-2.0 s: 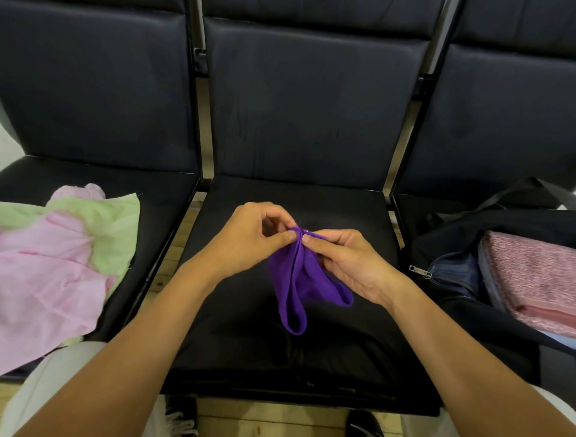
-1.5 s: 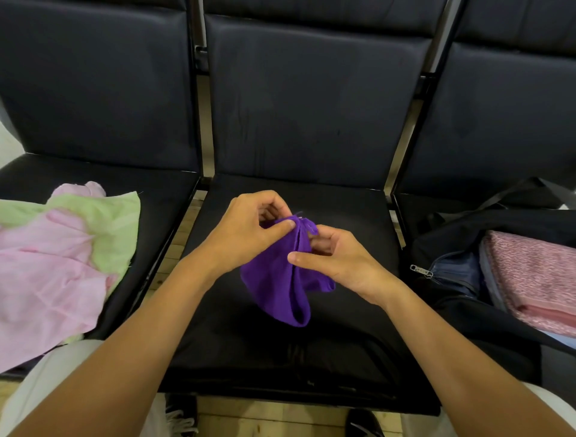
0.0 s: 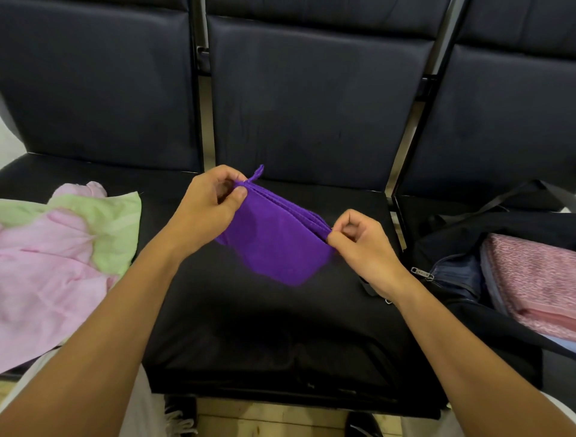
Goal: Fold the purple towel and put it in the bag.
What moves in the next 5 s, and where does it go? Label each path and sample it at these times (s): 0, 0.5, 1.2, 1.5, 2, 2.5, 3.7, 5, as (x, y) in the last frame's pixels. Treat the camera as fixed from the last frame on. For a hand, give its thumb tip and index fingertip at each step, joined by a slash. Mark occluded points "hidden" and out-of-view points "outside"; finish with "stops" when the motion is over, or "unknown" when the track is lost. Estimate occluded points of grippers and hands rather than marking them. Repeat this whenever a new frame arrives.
purple towel: (276, 236) (270, 243) (316, 268) (317, 255) (324, 242) (323, 249) (324, 245) outside
left hand: (244, 186)/(251, 179) (253, 181)/(250, 167) (285, 224)/(287, 238) (282, 233)/(285, 237) (280, 213)/(272, 208) (293, 226)/(292, 227) (277, 202)/(285, 211) (526, 270)/(525, 224)
right hand: (325, 238)/(328, 236) (315, 230)/(311, 220) (348, 212)/(338, 231) (357, 218)/(348, 223) (368, 201)/(361, 220) (361, 199)/(351, 214) (369, 215)/(362, 211) outside

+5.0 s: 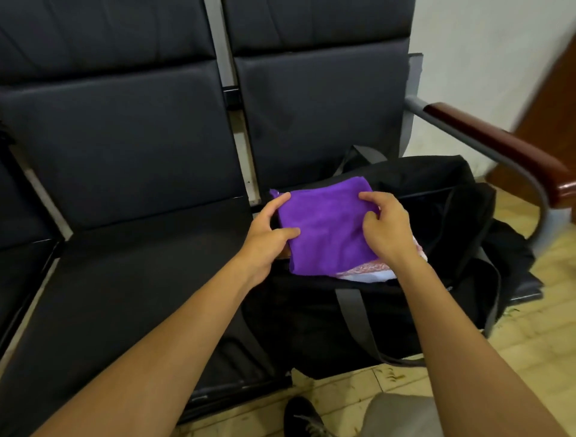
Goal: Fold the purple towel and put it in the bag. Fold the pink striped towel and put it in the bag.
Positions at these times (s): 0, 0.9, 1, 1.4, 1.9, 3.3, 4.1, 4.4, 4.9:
purple towel: (328, 227) (358, 216) (356, 220) (356, 217) (365, 224) stops
left hand: (301, 228)/(292, 191) (357, 213)/(346, 190) (353, 223)/(344, 201) (352, 223)/(345, 202) (293, 212)/(288, 190) outside outside outside outside
right hand: (375, 213)/(362, 191) (364, 214)/(367, 200) (363, 218)/(368, 199) (357, 219)/(363, 201) (300, 214)/(301, 196) outside outside outside outside

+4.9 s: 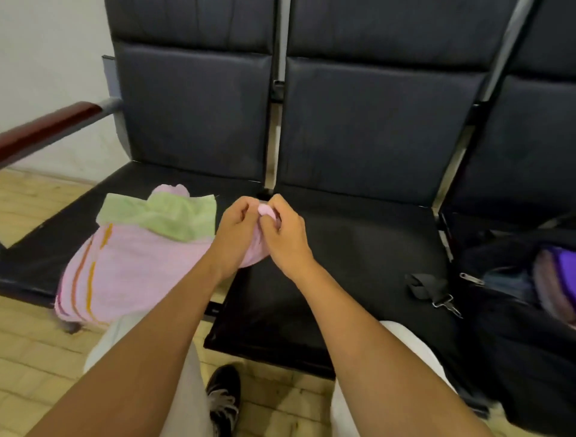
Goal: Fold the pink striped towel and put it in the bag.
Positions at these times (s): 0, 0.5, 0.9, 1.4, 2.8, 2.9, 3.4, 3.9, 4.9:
pink striped towel: (144, 268) (262, 271) (248, 276) (236, 271) (271, 271) (275, 257) (441, 300) outside (408, 137)
left hand: (257, 206)/(267, 213) (385, 208)/(387, 206) (342, 213)/(341, 221) (361, 260)/(361, 233) (298, 167)/(308, 170) (302, 146)/(316, 152) outside outside outside
right hand: (265, 217)/(268, 224) (387, 213)/(396, 221) (377, 244)/(379, 236) (342, 238)/(347, 218) (445, 186)/(443, 200) (474, 160)/(475, 173) outside unknown

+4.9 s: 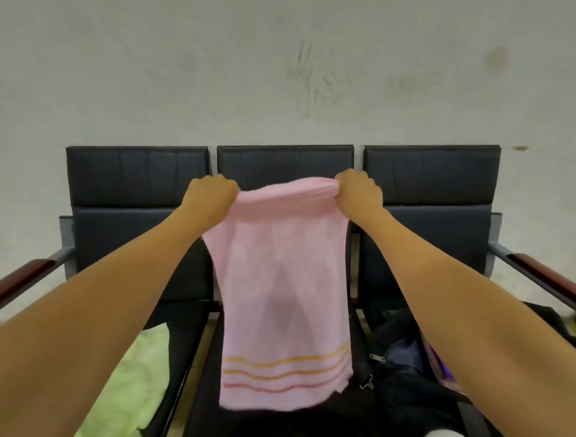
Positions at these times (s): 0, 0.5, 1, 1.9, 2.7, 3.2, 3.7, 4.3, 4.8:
pink striped towel: (284, 293) (280, 252) (278, 376) (279, 397) (278, 403) (279, 397) (276, 373) (274, 378) (273, 372)
left hand: (215, 197)/(220, 201) (229, 230)/(231, 234) (232, 415)/(222, 396) (230, 374)/(224, 389) (228, 409)/(232, 422) (222, 337)/(220, 348) (225, 323)/(224, 319) (229, 336)/(228, 331) (221, 333)/(223, 337)
right hand: (349, 190)/(343, 197) (344, 224)/(340, 227) (323, 408)/(333, 403) (325, 389)/(340, 405) (322, 398)/(324, 404) (331, 334)/(332, 342) (327, 314)/(330, 312) (319, 324)/(321, 323) (324, 316)/(323, 316)

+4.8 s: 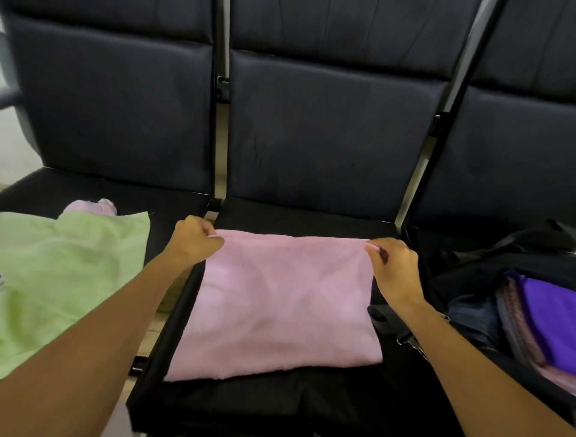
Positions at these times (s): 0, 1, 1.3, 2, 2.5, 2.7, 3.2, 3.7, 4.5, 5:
pink striped towel: (281, 305) (291, 310) (296, 306) (320, 235) (299, 298) (303, 308) (302, 303) (307, 316) (288, 320) (303, 299)
left hand: (215, 240)/(216, 245) (192, 228)/(187, 230) (190, 217)/(198, 214) (208, 201)/(205, 187) (182, 221)/(189, 213) (195, 228)/(201, 231) (203, 230)/(208, 246) (282, 258)/(285, 260) (272, 263)/(280, 260) (267, 248)/(266, 249)
right hand: (369, 245)/(365, 244) (427, 253)/(429, 246) (431, 244)/(426, 237) (457, 233)/(451, 209) (432, 249)/(416, 254) (434, 253)/(438, 283) (418, 253)/(405, 263) (343, 263)/(339, 257) (312, 260)/(308, 250) (356, 247)/(349, 236)

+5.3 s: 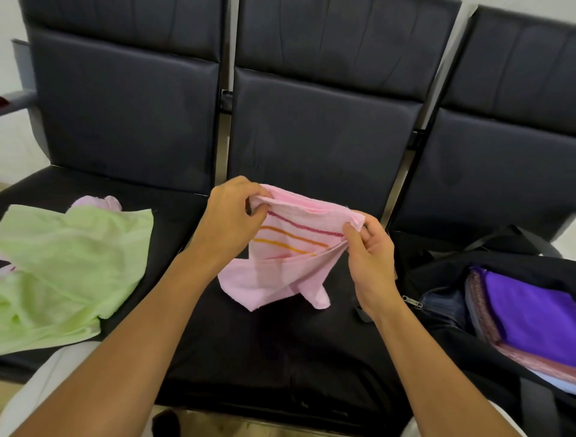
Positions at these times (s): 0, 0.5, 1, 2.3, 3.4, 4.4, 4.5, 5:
pink striped towel: (290, 248) (303, 269) (335, 319) (332, 307) (326, 316) (333, 285) (332, 287) (323, 280)
left hand: (268, 201)/(269, 190) (271, 186)/(271, 171) (284, 240)/(299, 239) (310, 257)/(314, 255) (310, 276)/(317, 264) (293, 258)/(305, 256) (294, 256)/(307, 255) (294, 247)/(295, 217)
right hand: (348, 224)/(344, 212) (371, 228)/(362, 217) (384, 270)/(367, 269) (371, 265)/(355, 263) (349, 271)/(337, 269) (372, 264)/(360, 257) (372, 266)/(361, 261) (360, 259)/(351, 243)

